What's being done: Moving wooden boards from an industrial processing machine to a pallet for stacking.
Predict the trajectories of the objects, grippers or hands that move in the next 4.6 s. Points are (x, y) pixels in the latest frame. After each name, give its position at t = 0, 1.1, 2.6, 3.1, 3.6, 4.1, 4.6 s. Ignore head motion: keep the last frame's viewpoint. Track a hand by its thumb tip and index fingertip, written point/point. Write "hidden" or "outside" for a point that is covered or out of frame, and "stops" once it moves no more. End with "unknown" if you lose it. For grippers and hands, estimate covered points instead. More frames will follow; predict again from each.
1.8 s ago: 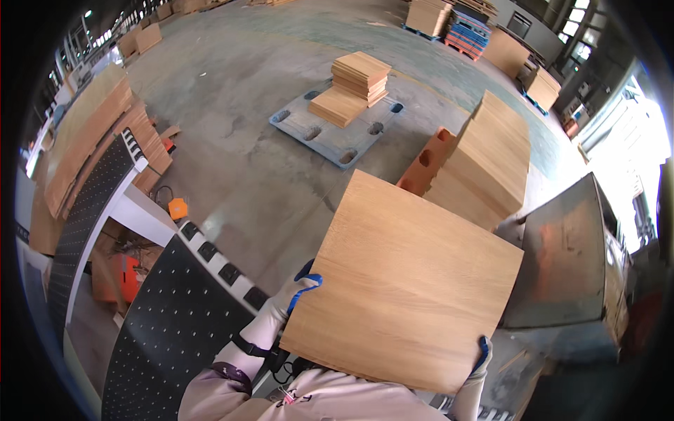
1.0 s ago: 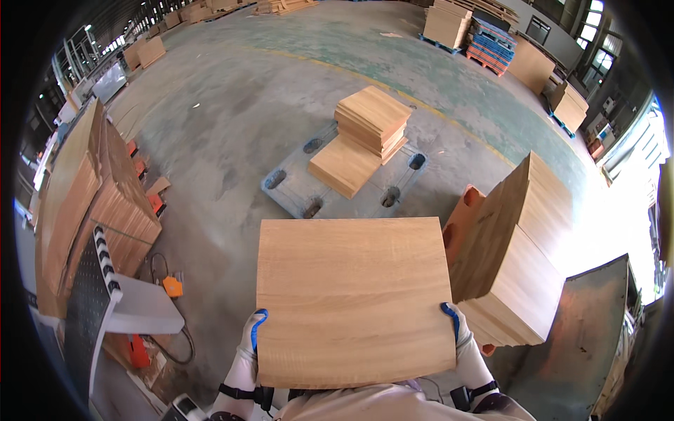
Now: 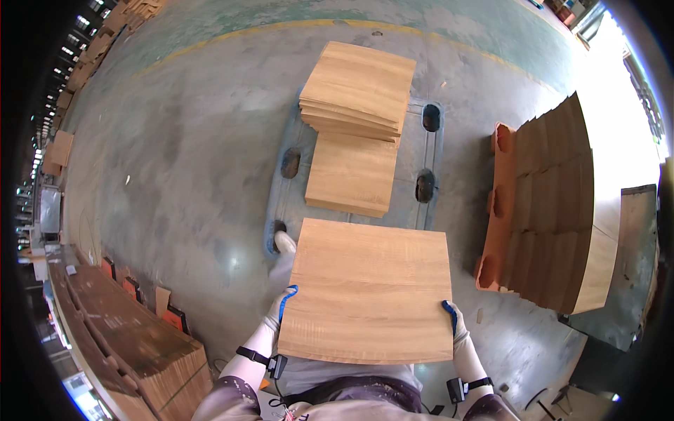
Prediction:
stack of light wooden boards: (369, 290) (353, 187) (350, 167) stops
left hand: (293, 289)/(305, 282) (288, 203)/(296, 209) (298, 204)/(311, 216) (318, 112)/(321, 126) (321, 98)/(322, 108) (305, 180)/(300, 184) (405, 205)/(397, 198)
right hand: (446, 300)/(435, 300) (402, 225)/(397, 227) (372, 265)/(367, 268) (379, 131)/(379, 149) (387, 107)/(382, 117) (360, 308)/(361, 316) (344, 399)/(337, 399)

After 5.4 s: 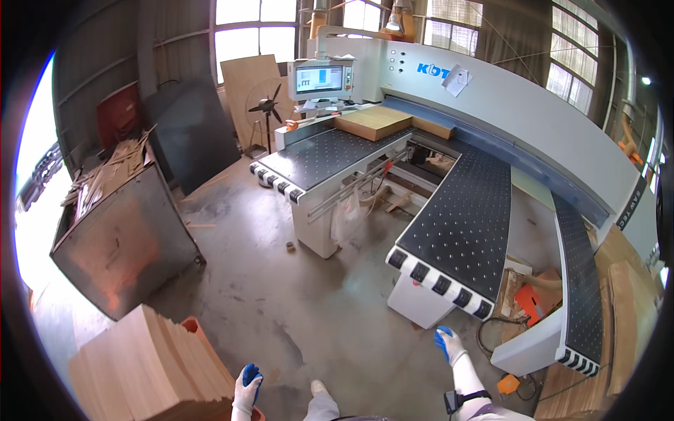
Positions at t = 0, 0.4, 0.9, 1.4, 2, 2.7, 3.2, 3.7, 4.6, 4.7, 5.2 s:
left hand: (259, 377)/(251, 364) (302, 258)/(302, 249) (345, 196)/(348, 196) (387, 175)/(390, 178) (370, 148)/(369, 149) (367, 141)/(363, 143) (367, 143)/(365, 148) (366, 142)/(361, 147) (371, 147)/(367, 150) (377, 145)/(370, 150) (337, 130)/(329, 132)
right hand: (437, 332)/(436, 329) (408, 275)/(405, 270) (384, 174)/(383, 174) (435, 198)/(433, 201) (433, 164)/(429, 167) (408, 142)/(405, 144) (383, 137)/(391, 146) (386, 136)/(389, 143) (389, 136)/(388, 138) stops

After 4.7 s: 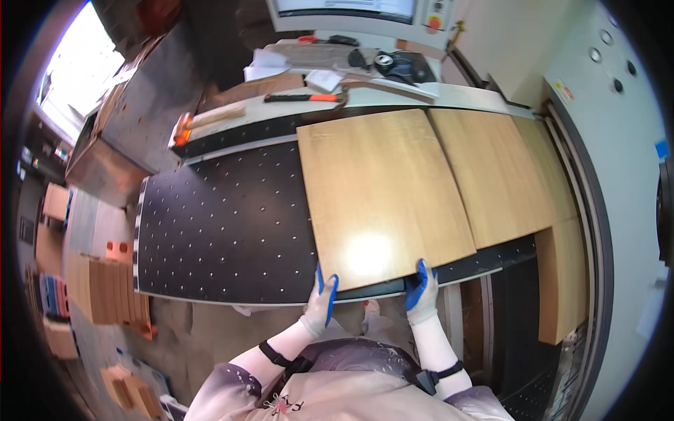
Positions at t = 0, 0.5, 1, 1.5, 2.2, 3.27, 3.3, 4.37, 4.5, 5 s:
stack of light wooden boards: (381, 198) (367, 203) (368, 210) (297, 249) (172, 275) (136, 277) (133, 278) (100, 372) (105, 389) outside
left hand: (331, 278)/(328, 263) (305, 153)/(303, 141) (302, 157)/(310, 157) (209, 226)/(223, 221) (146, 272)/(155, 268) (133, 266)/(139, 264) (133, 268)/(139, 266) (125, 404)/(126, 400) outside/(135, 417) outside
right hand: (423, 263)/(426, 252) (404, 283)/(402, 271) (396, 285)/(400, 275) (352, 311)/(354, 301) (236, 326)/(240, 312) (172, 313)/(179, 303) (169, 313)/(178, 303) (94, 333)/(99, 336) (96, 355)/(101, 358) (116, 394)/(122, 396)

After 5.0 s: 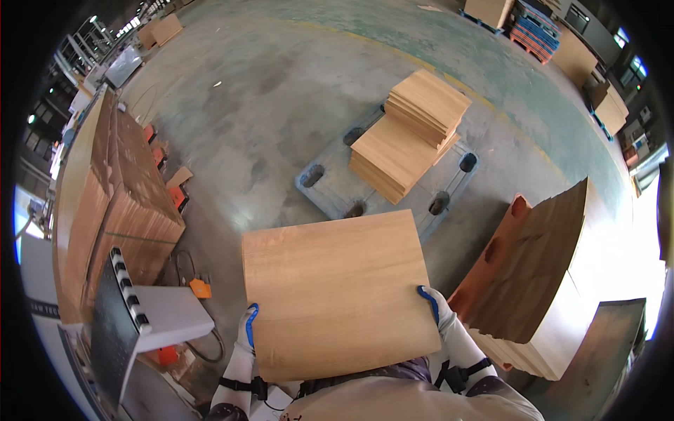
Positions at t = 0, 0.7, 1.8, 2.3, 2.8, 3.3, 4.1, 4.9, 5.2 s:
stack of light wooden boards: (337, 297) (366, 169) (386, 152) (393, 145) (393, 145) hidden hidden hidden hidden
left hand: (251, 307)/(267, 300) (315, 157)/(323, 166) (330, 147)/(340, 157) (334, 139)/(339, 151) (347, 125)/(341, 130) (458, 307)/(451, 312) outside outside outside
right hand: (421, 288)/(407, 289) (419, 219)/(409, 223) (412, 212)/(400, 204) (414, 213)/(402, 209) (316, 309)/(306, 314) (320, 361)/(309, 358) outside outside outside

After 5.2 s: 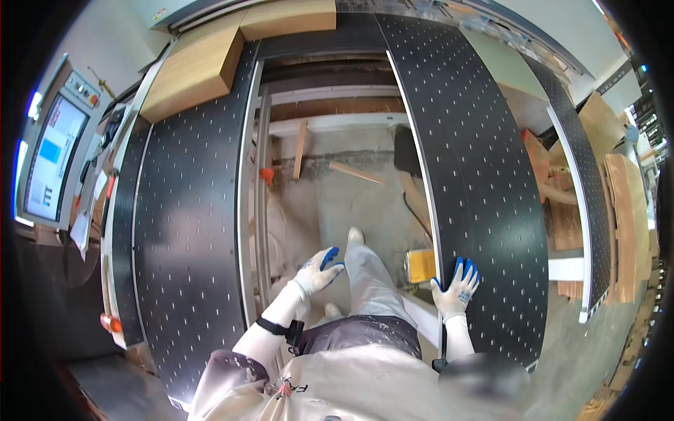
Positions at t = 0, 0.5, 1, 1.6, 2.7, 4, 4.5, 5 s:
stack of light wooden boards: (193, 76) (193, 76) (193, 76) (193, 81) (186, 141) (250, 267) (278, 365) outside
left hand: (340, 267)/(332, 250) (273, 160)/(267, 154) (226, 117)/(225, 120) (203, 141)/(201, 150) (210, 237)/(206, 255) (318, 281)/(312, 284) (344, 383)/(334, 384) outside
right hand: (434, 281)/(463, 258) (370, 132)/(376, 113) (256, 70)/(260, 64) (235, 76)/(248, 73) (254, 98)/(249, 97) (181, 214)/(198, 217) (188, 301)/(202, 302) outside

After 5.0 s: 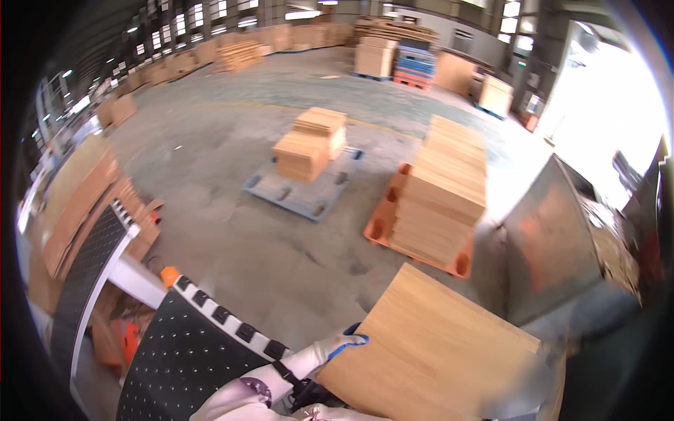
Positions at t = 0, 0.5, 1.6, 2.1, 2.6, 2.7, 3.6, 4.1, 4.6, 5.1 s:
stack of light wooden boards: (427, 353) (369, 216) (274, 133) (285, 133) (302, 131) (305, 132) (303, 129) (302, 132) (302, 132) hidden
left hand: (365, 340)/(373, 329) (320, 223)/(324, 221) (239, 154)/(242, 157) (260, 139)/(263, 144) (279, 139)/(276, 142) (285, 143)/(279, 144) (284, 137)/(279, 142) (248, 167)/(243, 168) (307, 160)/(305, 165) (365, 237)/(363, 237)
right hand: (498, 398)/(491, 393) (453, 237)/(442, 244) (316, 139)/(311, 146) (317, 149)/(314, 153) (321, 145)/(326, 150) (324, 145)/(332, 147) (309, 148)/(319, 153) (215, 236)/(208, 240) (256, 230)/(253, 243) (286, 281)/(282, 296)

